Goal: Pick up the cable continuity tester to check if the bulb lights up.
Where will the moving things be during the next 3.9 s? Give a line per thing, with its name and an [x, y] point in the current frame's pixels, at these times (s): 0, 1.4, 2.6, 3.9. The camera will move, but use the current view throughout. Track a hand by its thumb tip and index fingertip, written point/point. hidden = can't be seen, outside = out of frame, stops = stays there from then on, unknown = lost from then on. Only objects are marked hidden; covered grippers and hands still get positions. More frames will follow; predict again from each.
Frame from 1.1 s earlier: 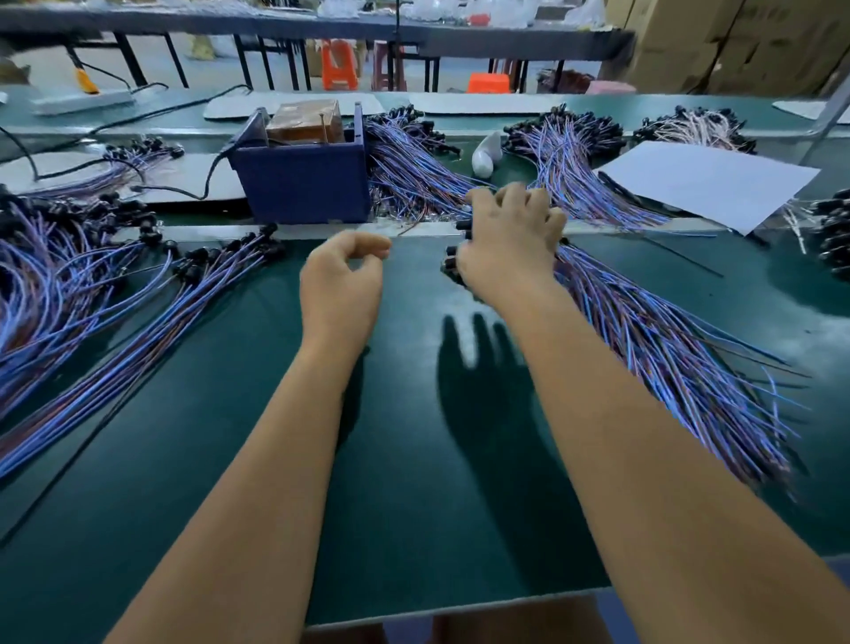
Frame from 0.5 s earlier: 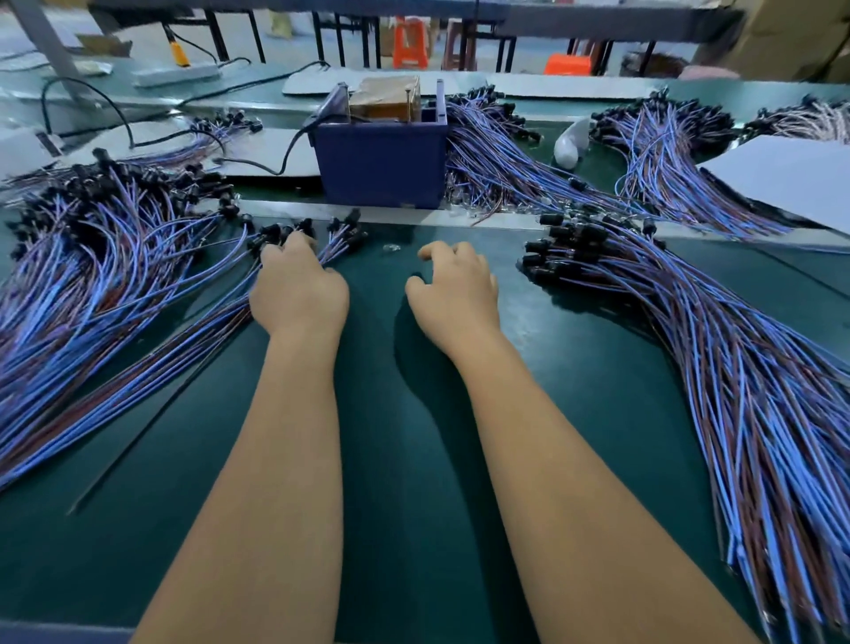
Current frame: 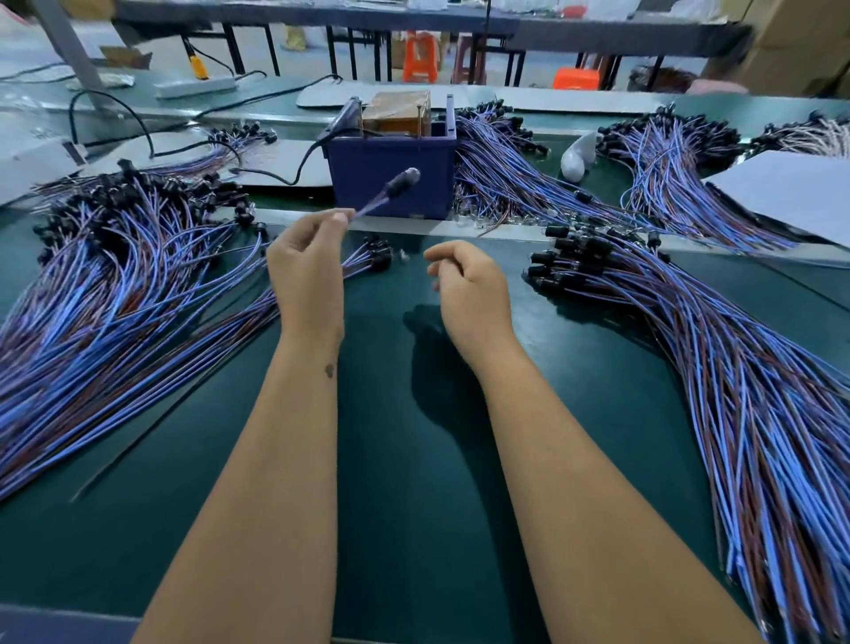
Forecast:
blue and brown cable with black bulb socket: [367, 208] [415, 351] [401, 351] [420, 328]
left hand: [334, 218]/[356, 215] [375, 234]/[390, 239] [380, 236]/[396, 249] [375, 217]/[383, 224]
right hand: [448, 267]/[423, 261] [454, 249]/[447, 251] [455, 246]/[444, 251] [405, 277]/[405, 299]

